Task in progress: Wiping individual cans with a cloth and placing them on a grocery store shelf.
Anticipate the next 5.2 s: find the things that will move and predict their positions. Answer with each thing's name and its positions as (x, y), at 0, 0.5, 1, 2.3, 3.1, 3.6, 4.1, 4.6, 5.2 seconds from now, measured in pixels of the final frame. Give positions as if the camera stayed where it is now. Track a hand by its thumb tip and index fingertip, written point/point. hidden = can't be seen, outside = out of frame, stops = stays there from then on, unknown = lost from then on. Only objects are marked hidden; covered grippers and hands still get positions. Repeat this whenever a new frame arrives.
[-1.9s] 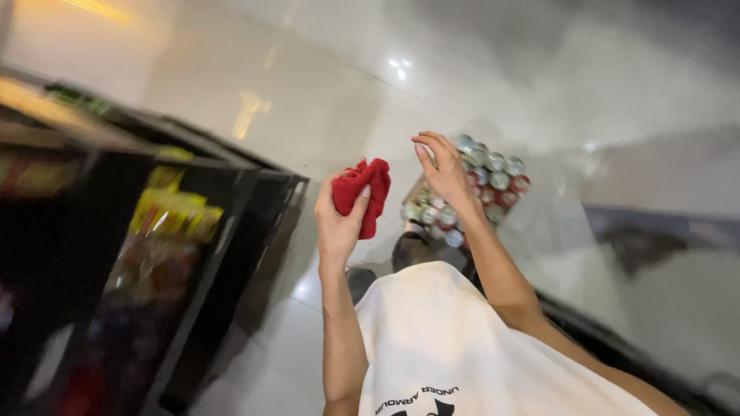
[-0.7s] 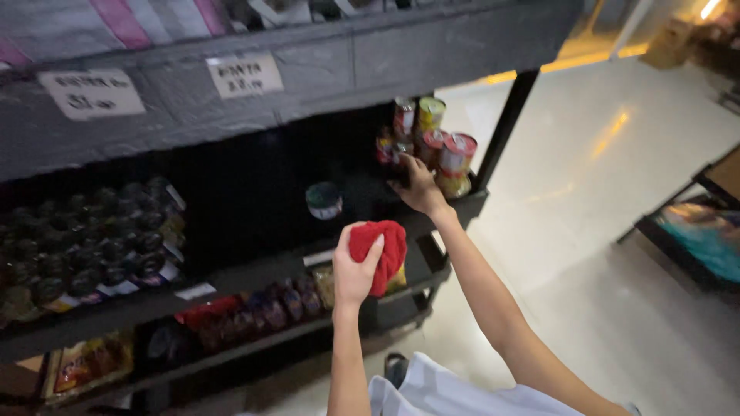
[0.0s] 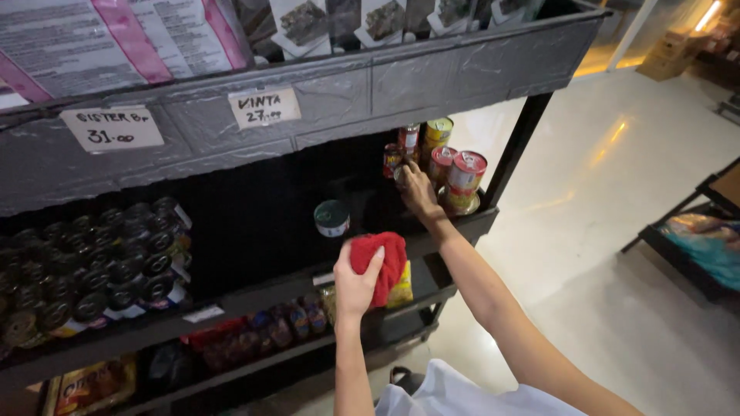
red cloth: (380, 262) (427, 299) (621, 372) outside (553, 350) (423, 307) (400, 247) (395, 227) (476, 312)
silver-topped red-label can: (402, 177) (467, 252) outside outside hidden hidden hidden hidden hidden
silver-topped red-label can: (408, 139) (408, 139) (408, 139) (408, 139) (408, 139) (408, 139) (408, 139) (414, 131) (515, 259)
left hand: (379, 249)/(369, 241) (428, 287)/(418, 275) (633, 364)/(622, 343) outside/(672, 404) (559, 341)/(543, 325) (424, 299)/(409, 287) (402, 240)/(389, 230) (398, 220)/(380, 207) (480, 304)/(465, 289)
right hand: (403, 186)/(403, 168) (464, 263)/(486, 241) outside outside (624, 356)/(619, 335) (480, 275)/(479, 253) (415, 168)/(425, 139) (404, 140)/(417, 123) (507, 269)/(526, 253)

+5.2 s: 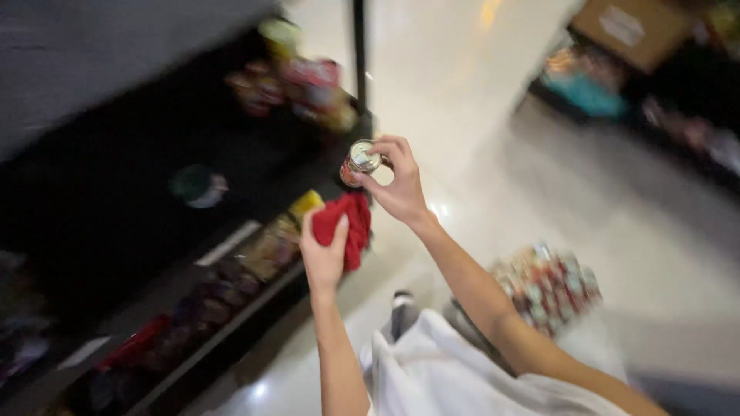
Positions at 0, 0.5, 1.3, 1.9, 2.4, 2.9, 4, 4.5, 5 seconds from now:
red cloth: (345, 226) (512, 215) (602, 231) (575, 208) (453, 212) (296, 215) (233, 162) (260, 197) (433, 194)
silver-topped red-label can: (361, 162) (568, 203) (602, 271) (599, 260) stops
red-topped sardine can: (246, 90) (246, 90) (246, 90) (246, 90) (246, 90) (246, 90) (239, 78) (290, 137) (508, 197)
left hand: (344, 218)/(329, 208) (518, 210)/(507, 197) (608, 228)/(598, 218) (581, 205)/(569, 196) (456, 205)/(442, 195) (295, 207)/(277, 200) (228, 153)/(199, 148) (255, 186)/(239, 178) (435, 190)/(423, 177)
right hand: (357, 175)/(368, 152) (545, 221)/(574, 193) (586, 276)/(604, 264) (598, 258)/(618, 237) (500, 205)/(514, 172) (330, 183)/(325, 149) (237, 83)/(235, 68) (288, 149)/(288, 120) (504, 200)/(523, 184)

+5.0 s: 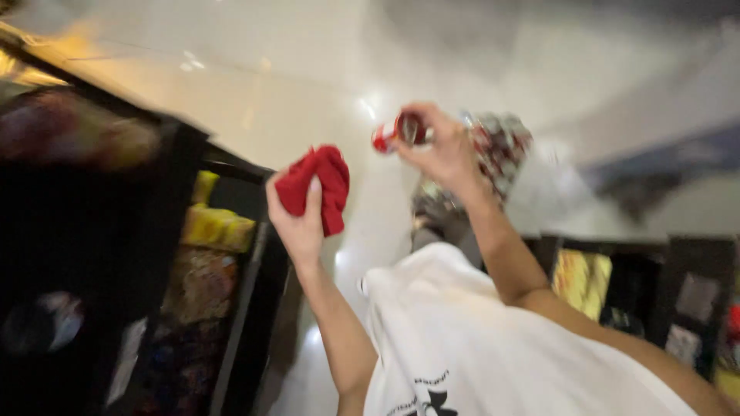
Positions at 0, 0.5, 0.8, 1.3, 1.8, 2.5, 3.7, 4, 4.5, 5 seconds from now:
red cloth: (316, 185) (489, 100) (493, 103) (476, 108) (374, 152) (156, 339) (66, 316) (155, 291) (367, 187) (514, 139)
red-topped sardine can: (399, 132) (559, 103) (527, 130) (510, 133) hidden hidden hidden hidden hidden (510, 135)
red-topped sardine can: outside outside outside outside outside outside (7, 176) (67, 253) (422, 158) (582, 121)
left hand: (315, 181)/(294, 171) (493, 93)/(479, 81) (497, 98)/(482, 89) (481, 102)/(465, 95) (374, 145)/(356, 138) (142, 338)/(122, 341) (48, 318)/(15, 325) (139, 287)/(120, 286) (358, 178)/(342, 166) (505, 138)/(509, 114)
right hand: (394, 146)/(403, 115) (543, 115)/(563, 96) (516, 144)/(526, 128) (501, 147)/(507, 125) (416, 128)/(416, 115) (120, 254)/(86, 239) (15, 181)/outside (105, 254)/(54, 242) (413, 170)/(418, 137) (551, 143)/(567, 124)

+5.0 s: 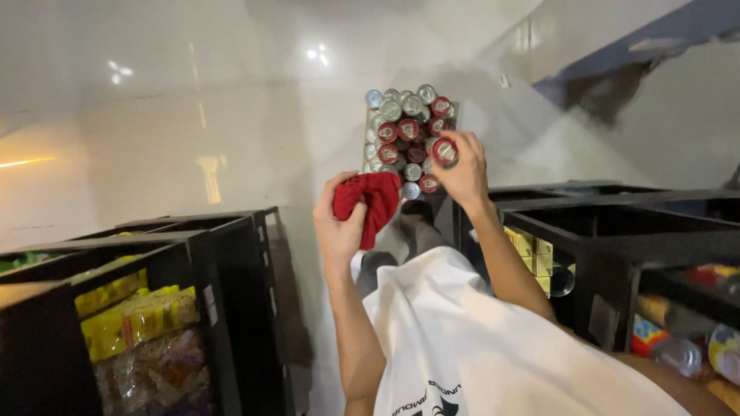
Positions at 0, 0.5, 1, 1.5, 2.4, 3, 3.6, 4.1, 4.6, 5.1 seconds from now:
red cloth: (369, 201) (364, 179) (356, 185) (282, 260) outside outside outside (262, 332) (421, 164) (458, 169)
red-topped sardine can: (443, 151) (421, 141) (409, 147) hidden hidden hidden hidden hidden (415, 144) (415, 144)
left hand: (360, 202)/(354, 175) (358, 173)/(348, 155) (351, 180)/(338, 164) (276, 258)/(256, 244) outside outside outside (263, 318)/(247, 306) (362, 177)/(346, 165) (396, 176)/(378, 158)
right hand: (433, 160)/(443, 135) (416, 151)/(418, 128) (407, 161)/(406, 137) (326, 201)/(319, 184) outside outside outside (272, 357)/(233, 326) (427, 168)/(428, 141) (462, 171)/(464, 148)

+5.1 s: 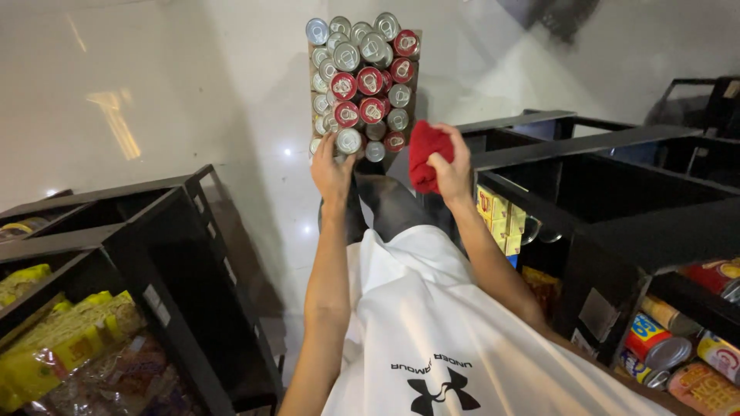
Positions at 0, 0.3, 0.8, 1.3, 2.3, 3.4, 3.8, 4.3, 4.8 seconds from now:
red cloth: (428, 155) (373, 168) (187, 334) outside outside outside outside outside outside
gold-topped red and orange can: (348, 142) (325, 180) (230, 364) outside outside outside outside outside outside
left hand: (353, 153)/(330, 133) (327, 187)/(318, 173) (211, 347)/(215, 309) outside outside outside outside outside outside
right hand: (433, 157)/(434, 128) (382, 171)/(368, 141) (195, 349)/(181, 346) outside outside outside outside outside outside

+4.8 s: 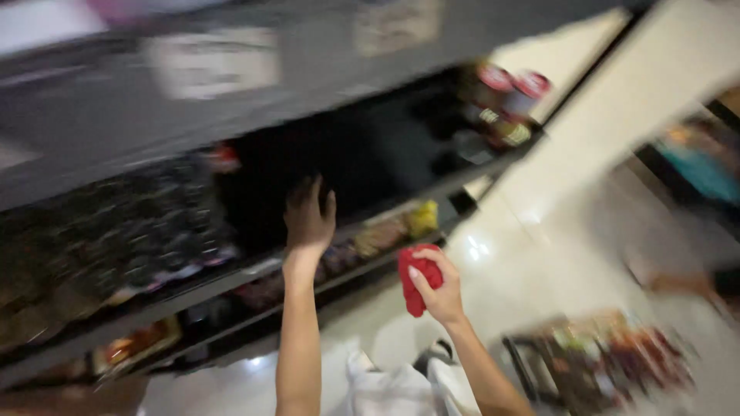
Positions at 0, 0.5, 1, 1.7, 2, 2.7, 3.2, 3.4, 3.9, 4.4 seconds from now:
red cloth: (419, 276) (615, 343) (732, 401) outside (723, 383) outside outside (730, 343) (661, 296) (482, 294)
red Mega sardine can: hidden hidden (710, 345) (662, 345) (680, 342) (716, 325) outside (715, 298) (612, 312) (420, 304)
left hand: (331, 195)/(320, 176) (599, 316)/(613, 301) (669, 363)/(673, 341) (642, 353)/(646, 331) (663, 350)/(652, 324) (700, 304)/(703, 308) (721, 295)/(734, 308) (696, 289)/(686, 285) (613, 336)/(608, 286) (394, 303)/(407, 277)
right hand: (414, 269)/(418, 256) (612, 334)/(623, 329) (732, 392)/(739, 393) outside (719, 374)/(728, 372) outside outside (715, 337)/(736, 328) (650, 313)/(644, 289) (472, 291)/(484, 282)

